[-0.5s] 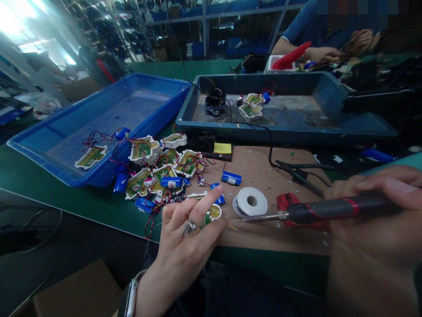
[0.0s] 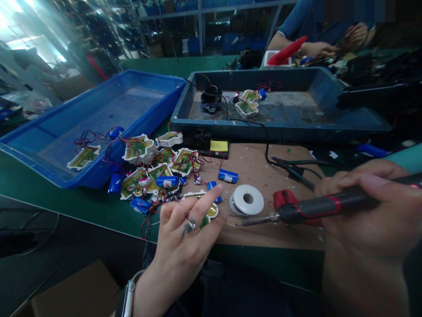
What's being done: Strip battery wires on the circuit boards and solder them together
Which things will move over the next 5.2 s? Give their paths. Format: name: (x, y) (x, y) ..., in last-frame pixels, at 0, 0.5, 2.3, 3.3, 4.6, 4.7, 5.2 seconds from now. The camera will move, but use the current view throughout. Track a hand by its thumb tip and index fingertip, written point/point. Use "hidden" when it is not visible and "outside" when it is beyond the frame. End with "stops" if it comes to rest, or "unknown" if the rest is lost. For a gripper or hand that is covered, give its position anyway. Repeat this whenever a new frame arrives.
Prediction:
red and black soldering iron: (326, 206) (326, 207) (293, 119) (252, 99) (226, 121) stops
left hand: (218, 219)/(225, 221) (215, 219)/(224, 220) (136, 256)/(151, 245) (143, 239)/(138, 220) (152, 244)/(147, 226) (151, 243)/(147, 225) (165, 220)/(168, 207)
right hand: (347, 176)/(352, 183) (351, 177)/(356, 185) (272, 122)/(276, 114) (248, 94)/(253, 93) (193, 171)/(192, 173) (194, 177)/(196, 177) (185, 178)/(185, 177)

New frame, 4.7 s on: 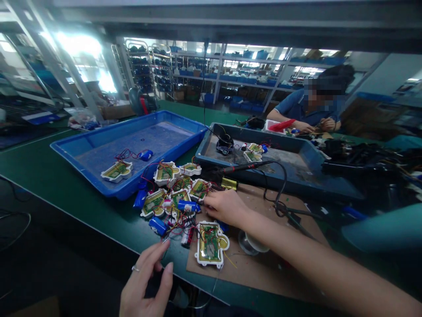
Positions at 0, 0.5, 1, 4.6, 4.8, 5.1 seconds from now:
white solder spool: (253, 245) (253, 245) (253, 245) (256, 239) (269, 235) (295, 239)
left hand: (168, 265)/(168, 244) (187, 242)/(190, 229) (184, 247)/(186, 233) unknown
right hand: (208, 206)/(209, 207) (201, 205)/(200, 205) (195, 205)/(199, 207) (258, 252)/(249, 214) (265, 244)/(261, 210) (290, 248)/(285, 213)

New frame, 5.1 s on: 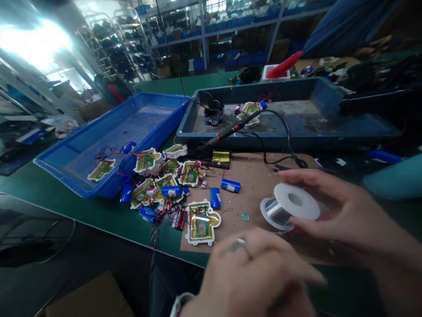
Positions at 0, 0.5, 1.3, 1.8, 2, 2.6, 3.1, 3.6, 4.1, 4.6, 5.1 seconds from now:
red and black soldering iron: (229, 130) (229, 130) (229, 130) (229, 130) (229, 130) (229, 130) (227, 129) (316, 167) (320, 209) (318, 209) (315, 209)
white solder spool: (291, 206) (283, 210) (247, 220) stops
right hand: (284, 217)/(279, 177) (283, 220)/(269, 187) (242, 230)/(243, 212) (244, 210)/(234, 213) (241, 207)/(231, 207) (247, 182)/(243, 160) (222, 122)/(227, 133) (349, 151)/(345, 155) (355, 186)/(355, 198) (351, 189)/(351, 198) (358, 194)/(349, 197)

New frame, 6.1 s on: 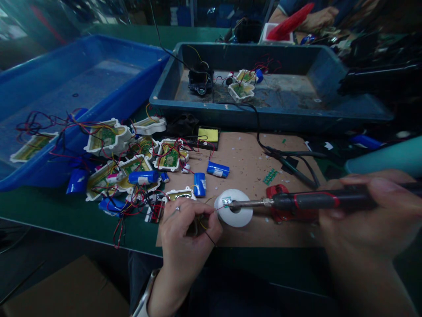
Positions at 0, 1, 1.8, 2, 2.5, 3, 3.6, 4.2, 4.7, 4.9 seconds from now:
red and black soldering iron: (316, 201) (321, 197) (337, 184) (332, 171) (252, 194) (245, 190) (245, 191) (246, 186) (332, 179) (325, 197)
small green circuit board: (227, 202) (227, 202) (227, 202) (227, 202) (231, 216) (226, 204) (224, 199) stops
left hand: (209, 210)/(214, 215) (209, 210)/(214, 215) (197, 242)/(194, 211) (179, 228)/(189, 227) (208, 211)/(218, 207) (205, 210)/(212, 206) (212, 207)/(218, 208) (217, 209)/(223, 215) stops
right hand: (363, 184)/(351, 187) (387, 186)/(367, 189) (421, 186)/(375, 180) outside/(376, 161) (238, 226)/(246, 204) (237, 211)/(234, 198) (236, 208)/(231, 193) (242, 210)/(238, 190) outside/(357, 170) (416, 171)/(376, 186)

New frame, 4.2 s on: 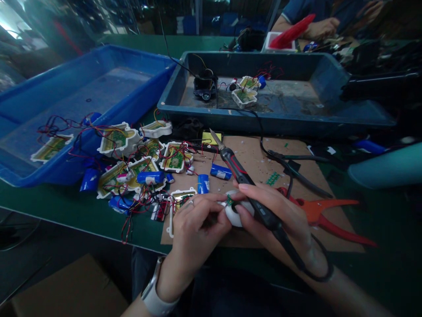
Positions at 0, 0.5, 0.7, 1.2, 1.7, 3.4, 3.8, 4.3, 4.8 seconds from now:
red and black soldering iron: (247, 187) (331, 182) (325, 199) (318, 199) (318, 199) (318, 199) (323, 197) (318, 168) (284, 184)
small green circuit board: (229, 202) (230, 201) (229, 201) (230, 200) (229, 199) (229, 199) (230, 200) (229, 202) (229, 221)
left hand: (220, 209)/(226, 214) (220, 209)/(227, 216) (220, 209)/(227, 216) (220, 210)/(226, 216) (219, 209)/(227, 216) (219, 211)/(224, 218) (219, 210)/(226, 217) (221, 214)/(228, 207) (236, 175)/(207, 158)
right hand: (244, 210)/(240, 190) outside/(354, 173) (411, 175)/(373, 189) (378, 177)/(350, 189) (377, 176)/(351, 189) (331, 179)/(305, 182) (399, 174)/(369, 188) (372, 166)/(335, 161) (313, 207)/(314, 190)

